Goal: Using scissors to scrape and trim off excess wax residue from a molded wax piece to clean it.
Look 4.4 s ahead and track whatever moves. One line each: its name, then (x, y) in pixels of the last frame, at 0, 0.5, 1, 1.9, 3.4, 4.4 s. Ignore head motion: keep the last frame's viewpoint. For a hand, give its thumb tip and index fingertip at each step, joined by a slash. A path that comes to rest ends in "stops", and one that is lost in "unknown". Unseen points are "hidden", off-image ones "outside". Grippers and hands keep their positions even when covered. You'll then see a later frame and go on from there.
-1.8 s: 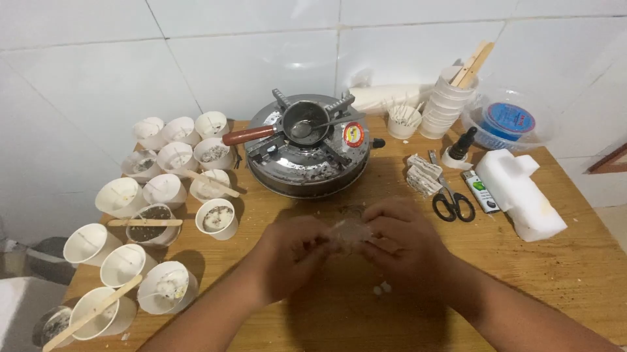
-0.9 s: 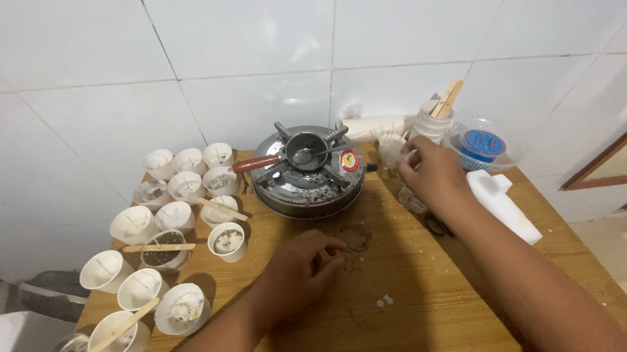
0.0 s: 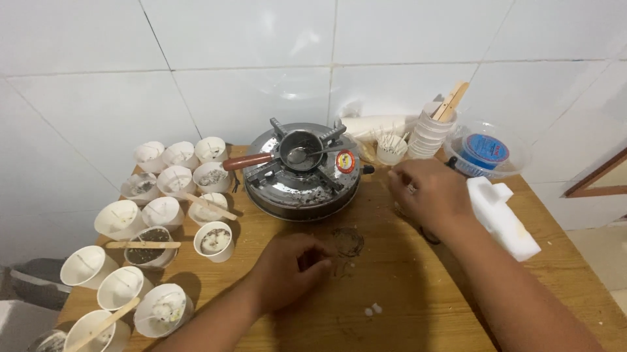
clear plastic bowl: (486, 154) (486, 154) (486, 154) (485, 149) (414, 234) (339, 292)
blue lidded tub: (483, 154) (483, 154) (483, 154) (483, 154) (412, 227) (340, 290)
left hand: (328, 264)/(330, 258) (333, 252)/(325, 253) (334, 270)/(324, 252) (335, 271)/(328, 250) (296, 215)/(312, 200) (311, 263)/(316, 226)
right hand: (395, 174)/(397, 181) (386, 186)/(392, 194) (504, 123)/(504, 134) (505, 171)/(501, 169) (496, 243)/(473, 226) (356, 322)/(340, 270)

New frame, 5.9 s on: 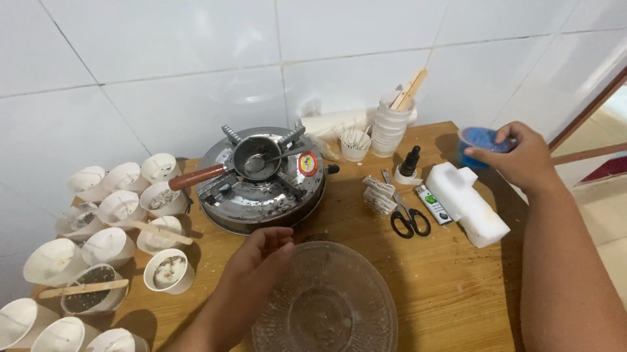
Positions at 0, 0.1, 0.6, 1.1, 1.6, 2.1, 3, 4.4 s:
blue lidded tub: (480, 147) (474, 152) (453, 148) stops
small white wax chunk: (467, 176) (467, 176) (467, 176) (464, 175) (355, 228) (473, 137) (457, 145) (457, 145)
layered half-round wax piece: (380, 188) (380, 188) (380, 188) (380, 188) (380, 188) (380, 188) (380, 187) (335, 261)
layered half-round wax piece: (378, 201) (378, 201) (378, 201) (378, 201) (378, 201) (378, 201) (379, 201) (348, 278)
left hand: (289, 246)/(294, 232) (287, 244)/(295, 233) (283, 238)/(304, 242) (295, 247)/(319, 255) (326, 295)/(310, 241) (309, 270)/(305, 243) (309, 266)/(303, 244) (335, 313)/(320, 244)
right hand: (469, 153)/(501, 147) (463, 159)/(492, 153) (490, 134)/(503, 142) (451, 184)/(464, 173) (350, 242)/(356, 230) (463, 144)/(478, 121) (378, 217)/(370, 173) (347, 292)/(321, 258)

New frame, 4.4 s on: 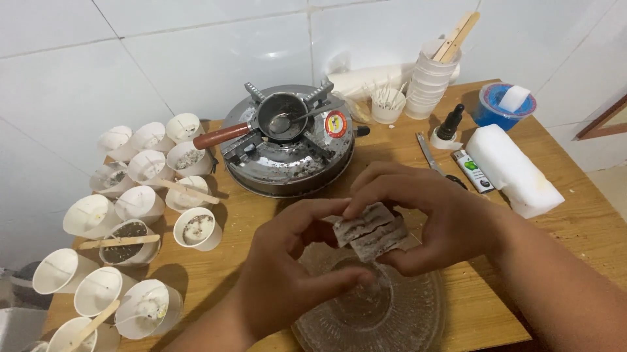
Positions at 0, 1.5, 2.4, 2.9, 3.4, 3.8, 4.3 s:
layered half-round wax piece: (364, 224) (330, 212) (349, 240) (332, 228) (324, 207) (345, 239) (349, 267)
layered half-round wax piece: (378, 242) (338, 231) (359, 262) (345, 250) (359, 221) (392, 263) (395, 282)
round metal stove with small pot: (288, 143) (297, 151) (317, 167) stops
left hand: (365, 276)/(349, 205) (321, 231)/(331, 197) (367, 278)/(345, 226) (359, 268)/(322, 212) (331, 254)/(321, 198) (352, 256)/(349, 221) (353, 290)/(366, 246)
right hand: (377, 256)/(351, 218) (381, 129)/(348, 161) (391, 125)/(395, 180) (408, 272)/(362, 199) (374, 235)/(363, 204) (405, 266)/(391, 251) (423, 283)/(394, 275)

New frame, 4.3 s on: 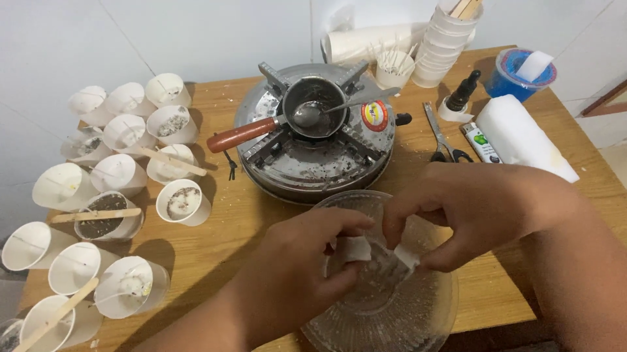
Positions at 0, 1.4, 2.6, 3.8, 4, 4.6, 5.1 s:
layered half-round wax piece: (353, 249) (339, 213) (333, 219) (332, 229) (332, 227) (331, 229) (327, 230)
layered half-round wax piece: (400, 264) (383, 258) stops
black-handled scissors: (442, 141) (483, 154) (367, 209) (370, 204) stops
left hand: (353, 271)/(369, 225) (322, 206)/(342, 164) (322, 213)/(334, 186) (325, 212)/(337, 192) (326, 211)/(342, 188) (328, 212)/(347, 192) (325, 205)/(351, 190)
right hand: (428, 264)/(397, 255) (504, 169)/(490, 162) (367, 223)/(355, 180) (381, 214)/(351, 178) (359, 223)/(348, 179) (363, 220)/(351, 181) (370, 212)/(354, 183)

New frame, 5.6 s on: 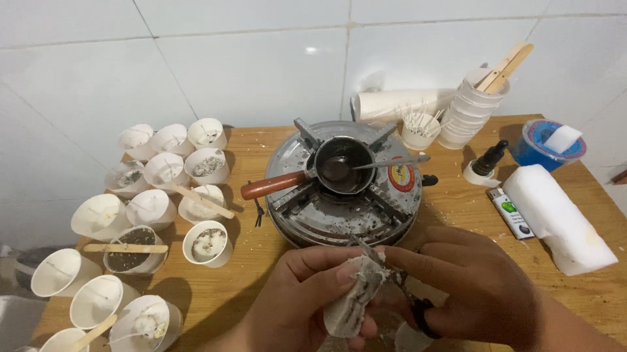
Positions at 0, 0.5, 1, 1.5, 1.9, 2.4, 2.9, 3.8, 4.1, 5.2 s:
layered half-round wax piece: (353, 296) (351, 296) (353, 299) (352, 295) (353, 298) (354, 305) (353, 302) (335, 284) (333, 283) hidden
black-handled scissors: (402, 286) (404, 282) (404, 290) (408, 281) (411, 279) (413, 292) (413, 282) (406, 303) (438, 318) (481, 337)
left hand: (355, 271)/(373, 259) (352, 272)/(375, 266) (358, 275)/(377, 265) (354, 272)/(380, 260) (358, 273)/(379, 278) (365, 281)/(387, 266) (359, 279)/(387, 261) (331, 256)/(350, 237) (326, 259)/(341, 240) (404, 340)/(423, 343)
right hand: (392, 291)/(379, 254) (399, 280)/(379, 253) (392, 294)/(380, 258) (428, 275)/(391, 252) (429, 274)/(394, 253) (400, 290)/(385, 260) (424, 275)/(391, 258) (432, 286)/(419, 268) (463, 345)/(453, 316) (492, 346)/(520, 308)

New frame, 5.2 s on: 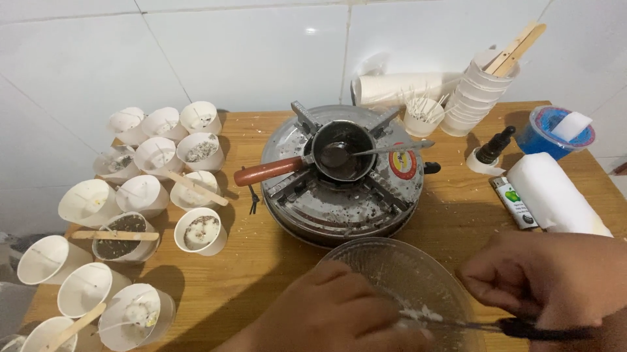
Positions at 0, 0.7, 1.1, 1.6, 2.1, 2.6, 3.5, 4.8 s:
layered half-round wax piece: hidden (363, 323) (363, 323) (363, 323) (370, 312) (378, 300) (335, 250) (360, 245)
black-handled scissors: (485, 327) (443, 286) (435, 290) (435, 290) (422, 300) (410, 261) (443, 238) (422, 275)
round metal stove with small pot: (342, 176) (342, 176) (343, 175) (331, 160) stops
left hand: (406, 330)/(425, 333) (336, 254)/(313, 270) (329, 252)/(311, 275) (320, 239)/(306, 260) outside/(392, 320) (381, 316)/(393, 283) (322, 263)/(330, 215) (359, 268)/(347, 208)
right hand: (494, 336)/(525, 297) (469, 241)/(464, 260) (436, 203)/(413, 218) (436, 203)/(406, 182) (424, 302)/(402, 294) (445, 264)/(405, 260) (461, 209)/(436, 199) (409, 291)/(417, 252)

